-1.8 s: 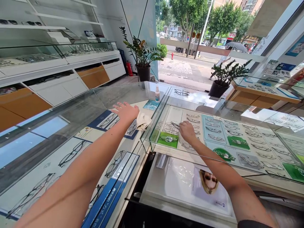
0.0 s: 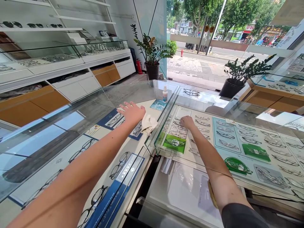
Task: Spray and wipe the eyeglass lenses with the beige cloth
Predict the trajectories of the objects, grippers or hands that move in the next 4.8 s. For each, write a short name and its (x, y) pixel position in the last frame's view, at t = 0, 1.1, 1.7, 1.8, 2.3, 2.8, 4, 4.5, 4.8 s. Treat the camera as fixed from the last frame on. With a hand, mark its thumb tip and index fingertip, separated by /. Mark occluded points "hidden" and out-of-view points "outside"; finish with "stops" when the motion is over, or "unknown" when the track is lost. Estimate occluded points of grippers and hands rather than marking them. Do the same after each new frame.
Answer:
dark thin-frame eyeglasses: (191, 92) (191, 92) (191, 92) (191, 92) (191, 92) (191, 92) (189, 90) (174, 219) (179, 174)
right hand: (182, 120)/(181, 122) (181, 124)/(181, 120) (181, 122)/(182, 123) (181, 121)/(181, 122) (182, 120)/(183, 127) outside/(195, 226) (195, 92)/(191, 92) (191, 199)/(171, 192) (189, 172)/(178, 165)

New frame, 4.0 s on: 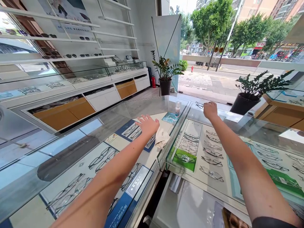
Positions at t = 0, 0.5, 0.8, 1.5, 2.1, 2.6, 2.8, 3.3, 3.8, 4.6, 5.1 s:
dark thin-frame eyeglasses: (201, 106) outside (191, 194) (194, 130) (192, 131) (191, 131) (191, 131) (191, 131) (192, 131) (198, 135) (198, 135)
right hand: (206, 109)/(203, 108) (208, 226)/(187, 213) (201, 194)/(190, 185) (198, 134)/(195, 132) (195, 132)/(194, 132) (195, 131)/(193, 133) (194, 130)/(193, 132) (194, 131)/(193, 132) (195, 130)/(193, 131) outside (195, 161)/(196, 154)

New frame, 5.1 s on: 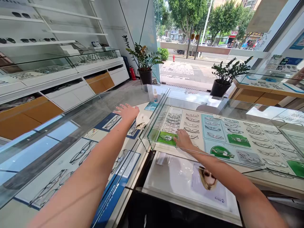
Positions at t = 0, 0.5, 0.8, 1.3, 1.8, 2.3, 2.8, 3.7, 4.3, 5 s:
dark thin-frame eyeglasses: (174, 115) (172, 114) (172, 113) (173, 112) (172, 111) (172, 110) stops
right hand: (174, 138)/(175, 132) (173, 114)/(173, 116) (173, 113)/(173, 114) (175, 116)/(174, 117) (175, 114)/(174, 116) (174, 114)/(174, 115) (174, 117)/(173, 118) (173, 121)/(173, 122) (173, 119)/(172, 120) (172, 123)/(172, 125)

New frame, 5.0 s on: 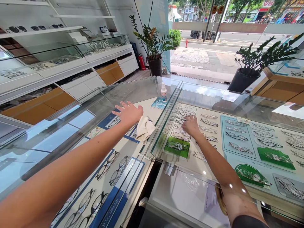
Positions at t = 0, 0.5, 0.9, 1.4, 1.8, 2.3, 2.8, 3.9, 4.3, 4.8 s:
right hand: (184, 126)/(183, 128) (182, 131)/(182, 134) (182, 131)/(182, 133) (185, 118)/(184, 117) (185, 118)/(185, 118) (186, 117)/(185, 119) (184, 118)/(184, 119) (183, 125)/(182, 127) (183, 124)/(182, 126) (181, 131)/(182, 133)

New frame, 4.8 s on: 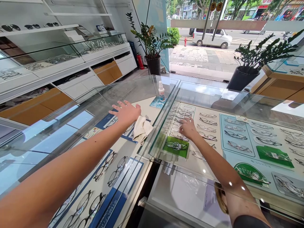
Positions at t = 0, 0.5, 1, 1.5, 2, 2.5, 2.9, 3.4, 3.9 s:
white glass-fronted drawer with portrait leaflet: (191, 196) (191, 196) (191, 196) (191, 196) (203, 203) (207, 206) (204, 182) (194, 173) (194, 173)
left hand: (137, 104)/(124, 101) (137, 104)/(124, 101) (137, 104)/(125, 101) (138, 104)/(124, 101) (138, 106)/(126, 102) (137, 114)/(124, 112) (143, 180)/(134, 163) unknown
right hand: (180, 131)/(180, 133) (179, 132)/(180, 132) (179, 135)/(180, 137) (173, 134)/(173, 135) outside outside (222, 212)/(230, 172) (224, 188)/(218, 163) (227, 182)/(216, 160)

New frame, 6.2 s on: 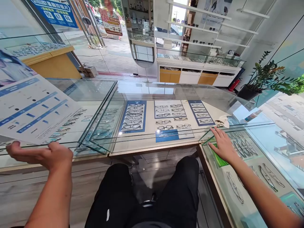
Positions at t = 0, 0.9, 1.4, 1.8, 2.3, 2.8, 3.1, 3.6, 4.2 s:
printed advertising sign board: (31, 104) (43, 103) (43, 103) (43, 103) (43, 103) (43, 103) hidden hidden hidden
white glass-fronted drawer with colorful brochures: (154, 147) (154, 147) (154, 147) (154, 147) (154, 147) (153, 147) (151, 151) (156, 162) (161, 164)
right hand: (209, 141)/(211, 129) (207, 141)/(210, 128) (207, 142)/(209, 128) (207, 140)/(209, 128) (208, 138)/(210, 128) (216, 135)/(211, 129) (224, 125)/(220, 119) (219, 120)/(219, 114) (228, 121)/(225, 115)

